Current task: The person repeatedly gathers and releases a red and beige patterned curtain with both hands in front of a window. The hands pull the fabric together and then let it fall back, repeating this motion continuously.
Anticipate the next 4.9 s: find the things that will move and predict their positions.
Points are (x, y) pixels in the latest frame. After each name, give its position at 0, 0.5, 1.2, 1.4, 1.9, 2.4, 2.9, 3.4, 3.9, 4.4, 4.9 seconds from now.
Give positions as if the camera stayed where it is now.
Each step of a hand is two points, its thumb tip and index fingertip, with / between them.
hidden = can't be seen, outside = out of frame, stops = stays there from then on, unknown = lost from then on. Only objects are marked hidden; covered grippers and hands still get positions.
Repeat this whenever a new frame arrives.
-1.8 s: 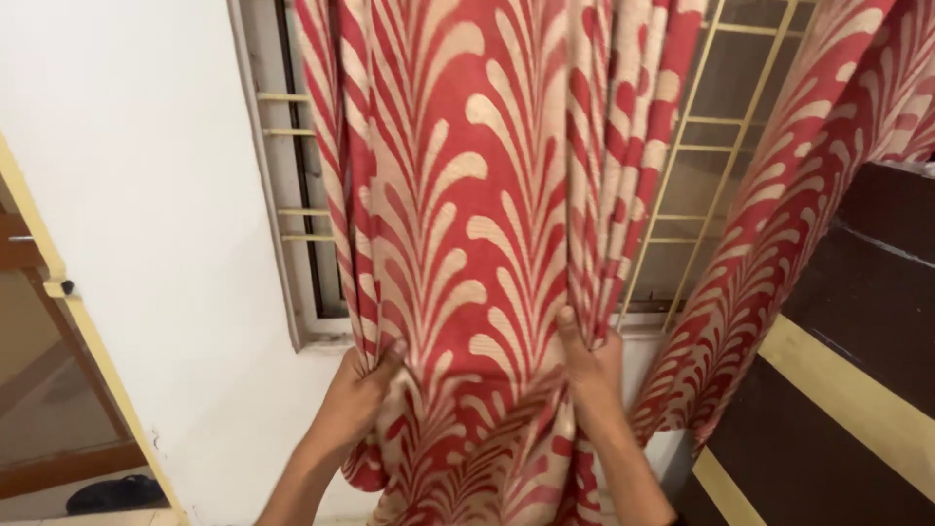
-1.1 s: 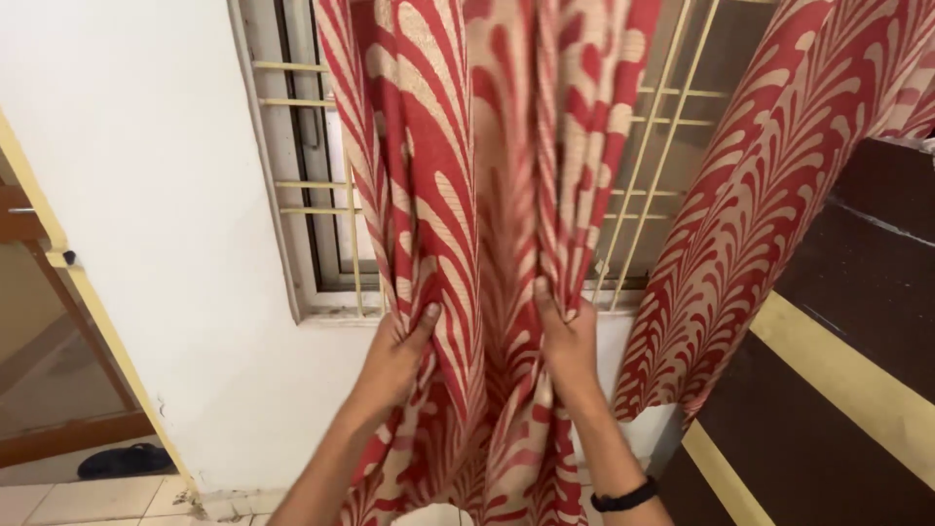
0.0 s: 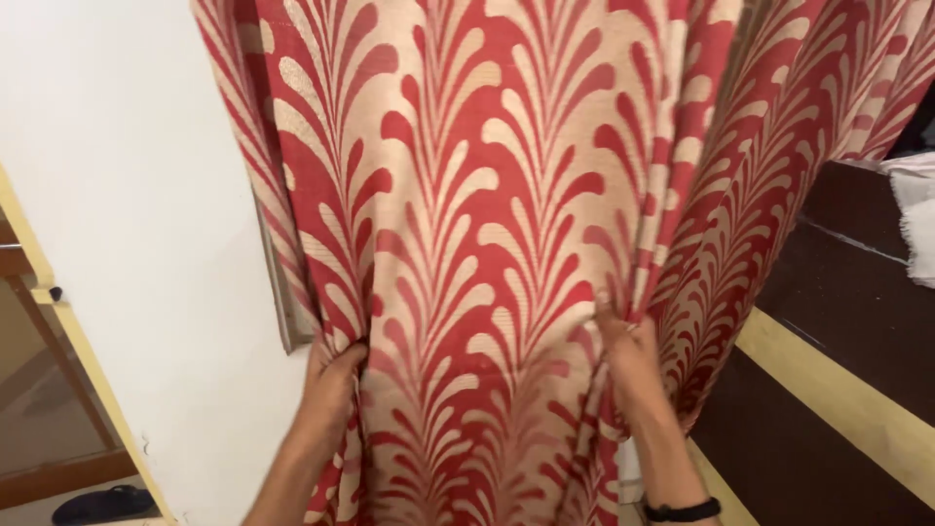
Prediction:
red and beige patterned curtain: (479, 241) (459, 228) (451, 225) (459, 229) (452, 229) (450, 224) (452, 230) (421, 219) (425, 218) (434, 233) (417, 217)
left hand: (363, 344)/(364, 321) (318, 327)/(331, 348) (295, 319)/(316, 336) (342, 320)/(360, 310) (356, 326)/(368, 324) (378, 329)/(375, 333) (386, 329)/(390, 327) (359, 319)/(346, 286) (430, 324)/(431, 318) (385, 327)/(380, 298) (421, 331)/(420, 306)
right hand: (603, 298)/(596, 297) (579, 297)/(581, 303) (614, 295)/(617, 331) (568, 304)/(576, 339) (571, 304)/(573, 334) (557, 301)/(553, 328) (531, 322)/(532, 313) (556, 328)/(541, 342) (452, 360)/(484, 335) (554, 340)/(542, 333) (391, 311)/(402, 279)

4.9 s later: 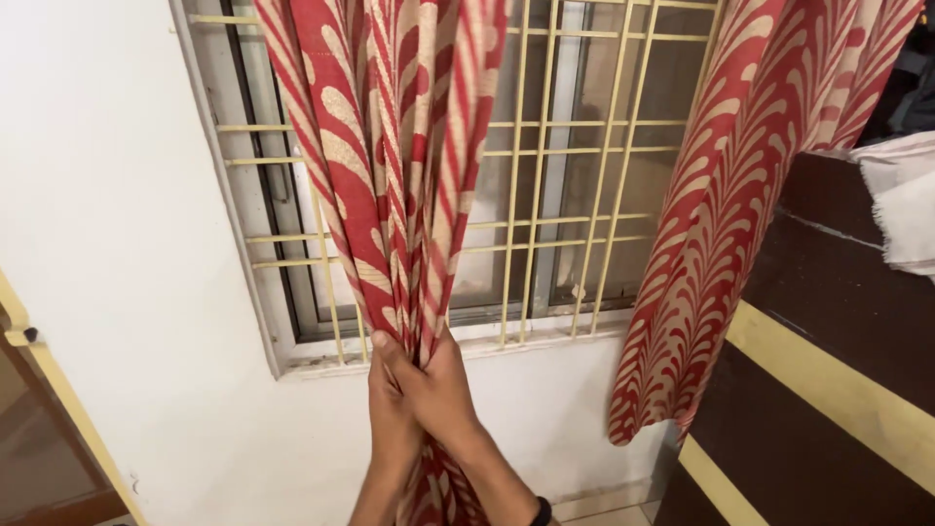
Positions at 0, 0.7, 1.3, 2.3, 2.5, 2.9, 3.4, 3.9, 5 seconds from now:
red and beige patterned curtain: (402, 234) (430, 217) (407, 224) (390, 331) (415, 339) (433, 333) (441, 326) (434, 323) (415, 316)
left hand: (413, 350)/(411, 324) (469, 230)/(459, 222) (437, 231)/(436, 245) (354, 252)/(365, 229) (367, 246)/(379, 236) (327, 247)/(338, 237) (287, 233)/(308, 241) (317, 244)/(339, 231) (329, 249)/(348, 262)
right hand: (379, 333)/(390, 299) (401, 334)/(402, 335) (412, 346)/(404, 341) (428, 266)/(418, 225) (399, 235)/(411, 189) (551, 221)/(536, 221) (626, 261)/(612, 296) (566, 195)/(523, 191) (501, 296)/(517, 265)

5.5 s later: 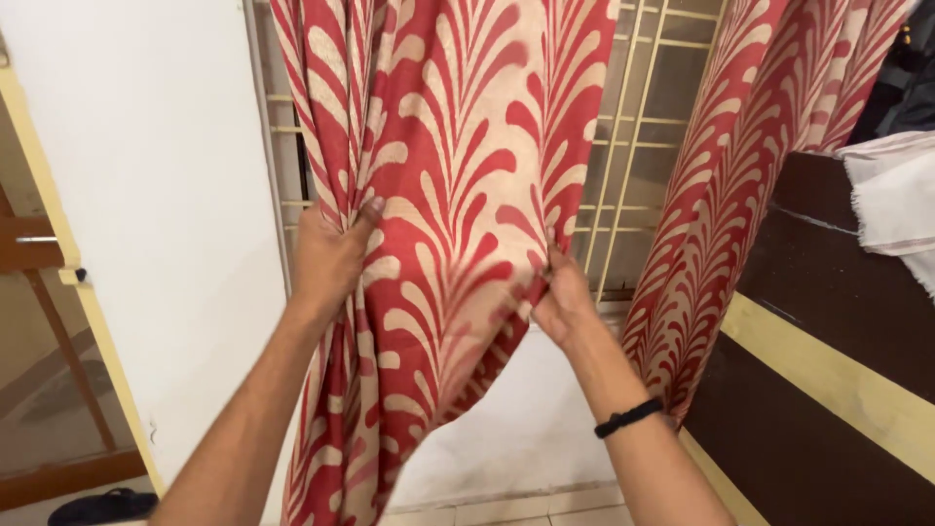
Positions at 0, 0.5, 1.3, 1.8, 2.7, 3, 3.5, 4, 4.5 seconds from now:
red and beige patterned curtain: (431, 241) (432, 252) (436, 248) (447, 259) (441, 262) (434, 264) (440, 267) (438, 268) (431, 253)
left hand: (379, 201)/(375, 189) (355, 207)/(361, 205) (356, 207)/(360, 205) (391, 206)/(395, 211) (344, 210)/(349, 205) (367, 213)/(375, 213) (383, 213)/(399, 233) (317, 217)/(326, 222) (349, 219)/(358, 227)
right hand: (550, 238)/(527, 232) (517, 271)/(533, 247) (563, 266)/(554, 255) (509, 277)/(531, 239) (550, 257)/(553, 283) (486, 270)/(490, 257) (492, 262)/(501, 254) (559, 265)/(568, 264) (504, 284)/(513, 259)

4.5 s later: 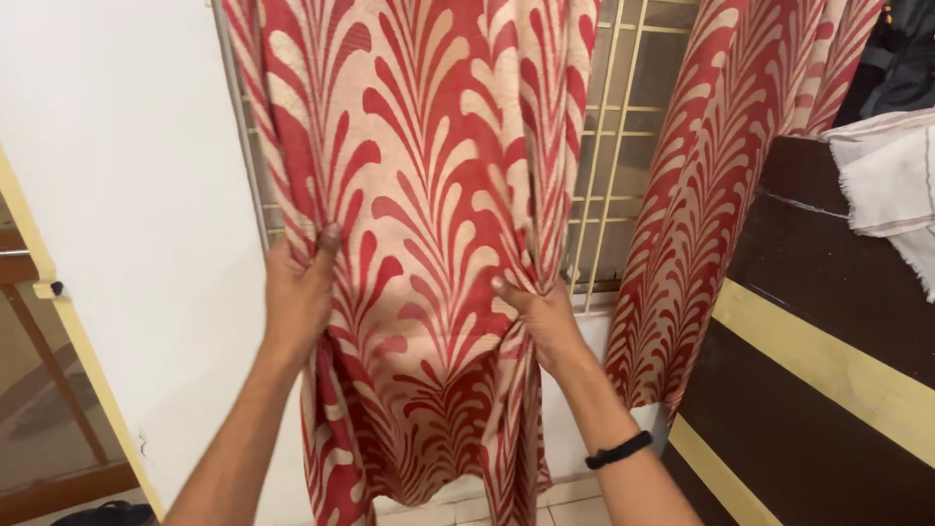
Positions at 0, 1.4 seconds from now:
red and beige patterned curtain: (421, 256) (434, 237)
left hand: (334, 225)/(345, 232) (401, 265)/(403, 259)
right hand: (496, 284)/(504, 258) (478, 284)/(472, 272)

